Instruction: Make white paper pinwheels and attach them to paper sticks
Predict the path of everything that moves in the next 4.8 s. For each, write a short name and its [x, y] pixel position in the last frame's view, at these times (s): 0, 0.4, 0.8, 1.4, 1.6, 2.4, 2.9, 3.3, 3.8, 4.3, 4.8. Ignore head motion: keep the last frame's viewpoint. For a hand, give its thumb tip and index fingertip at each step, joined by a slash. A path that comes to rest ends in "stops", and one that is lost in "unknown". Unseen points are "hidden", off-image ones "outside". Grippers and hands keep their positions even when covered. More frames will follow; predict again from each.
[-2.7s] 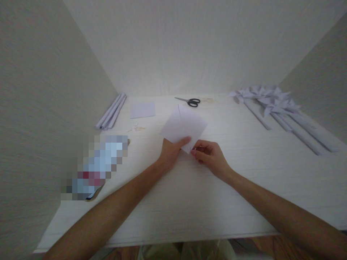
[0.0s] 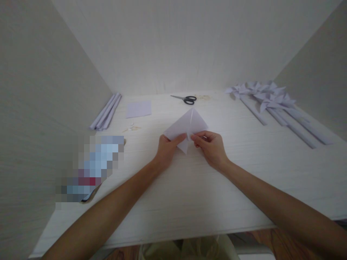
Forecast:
white paper square pinwheel: [187, 131] [188, 130] [188, 132] [186, 129] [188, 131] [202, 144] [202, 161] [201, 162] [200, 160] [193, 147] [189, 141]
left hand: [186, 134]/[186, 131] [186, 134]/[185, 129] [187, 135]/[186, 133] [186, 132]/[184, 128] [188, 134]/[187, 129] [186, 135]/[192, 139] [198, 161]/[196, 161] [199, 161]/[197, 161] [198, 160]/[197, 159] [193, 146]/[192, 143] [189, 140]/[188, 137]
right hand: [191, 136]/[193, 139] [191, 135]/[192, 139] [191, 136]/[192, 139] [193, 137]/[203, 129] [190, 137]/[192, 132] [205, 145]/[202, 142] [204, 161]/[202, 161] [204, 160]/[199, 160] [202, 159]/[199, 159] [205, 133]/[201, 125] [204, 146]/[202, 143]

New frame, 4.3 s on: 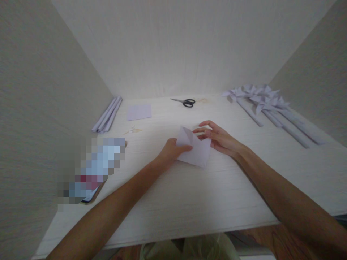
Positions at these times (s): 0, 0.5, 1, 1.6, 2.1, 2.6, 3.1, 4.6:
white paper square pinwheel: [194, 148] [189, 142] stops
left hand: [193, 147]/[192, 144] [189, 141]/[189, 138] stops
right hand: [204, 134]/[201, 126] [204, 146]/[202, 144] [195, 141]/[197, 142] [194, 141]/[196, 143] [193, 141]/[196, 143] [193, 142]/[195, 143] [193, 142]/[196, 144] [194, 138]/[201, 123]

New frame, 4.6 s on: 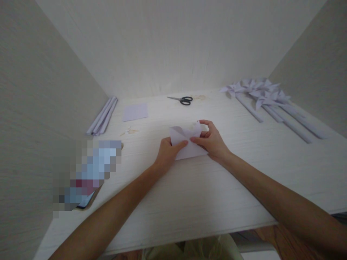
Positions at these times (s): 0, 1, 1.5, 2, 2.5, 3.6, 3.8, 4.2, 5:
white paper square pinwheel: [188, 142] [198, 157] [189, 142] [185, 139] stops
left hand: [188, 141]/[188, 140] [195, 155]/[196, 157] [186, 141]/[187, 141] [184, 138]/[185, 139] [186, 139]/[187, 139] stops
right hand: [192, 138]/[199, 122] [199, 155]/[191, 134] [202, 132]/[198, 121] [198, 144]/[198, 141] [190, 140]/[192, 141] stops

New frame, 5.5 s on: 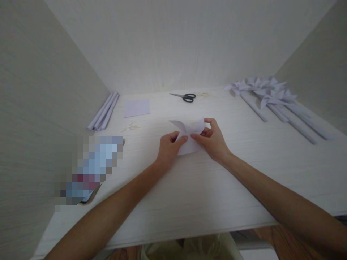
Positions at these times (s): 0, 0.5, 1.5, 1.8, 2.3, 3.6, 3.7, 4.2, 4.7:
white paper square pinwheel: [188, 136] [191, 137] [203, 158] [203, 158] [204, 154] [189, 135] stops
left hand: [188, 137]/[189, 138] [191, 138]/[192, 137] [199, 155]/[197, 159] [198, 156]/[196, 159] [196, 152]/[196, 155] [188, 138]/[189, 139] stops
right hand: [193, 135]/[202, 123] [193, 134]/[203, 123] [201, 154]/[196, 135] [201, 154]/[196, 135] [201, 148]/[197, 134] [194, 136]/[195, 137] [194, 136]/[195, 137] [193, 135]/[195, 138] [194, 135]/[197, 136]

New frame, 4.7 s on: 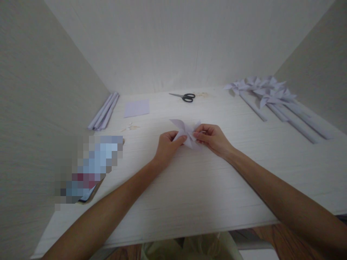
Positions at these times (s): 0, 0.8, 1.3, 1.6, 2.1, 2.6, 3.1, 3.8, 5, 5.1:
right hand: [193, 135]/[196, 135] [190, 134]/[195, 137] [189, 134]/[194, 138] [189, 134]/[193, 137] [189, 134]/[193, 137] [190, 134]/[193, 137] [189, 134]/[192, 136] [192, 136]/[200, 117] stops

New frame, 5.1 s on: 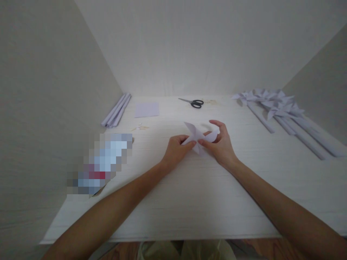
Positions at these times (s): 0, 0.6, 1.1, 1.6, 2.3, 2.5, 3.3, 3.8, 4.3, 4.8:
white paper square pinwheel: [198, 137] [203, 146] [195, 166] [189, 170] [189, 170] [190, 169] [184, 128] [188, 129] stops
toothpick pin with white tip: [141, 125] [141, 125] [141, 125] [141, 125] [143, 118] [143, 115] [208, 123] [193, 134] [191, 135] [190, 135]
left hand: [196, 141]/[197, 143] [200, 148]/[200, 147] [187, 163]/[196, 160] [179, 166]/[192, 163] [181, 165]/[191, 163] [181, 165]/[193, 162] [183, 129]/[184, 130] [186, 132]/[186, 134] [186, 133]/[186, 136] [185, 134]/[187, 137]
right hand: [200, 140]/[210, 122] [217, 128]/[216, 127] [166, 127]/[168, 125] [143, 127]/[141, 125] [145, 117]/[135, 116] [144, 118]/[139, 115] [210, 120]/[212, 127] [195, 133]/[197, 138] [194, 133]/[196, 139] [191, 136]/[195, 141]

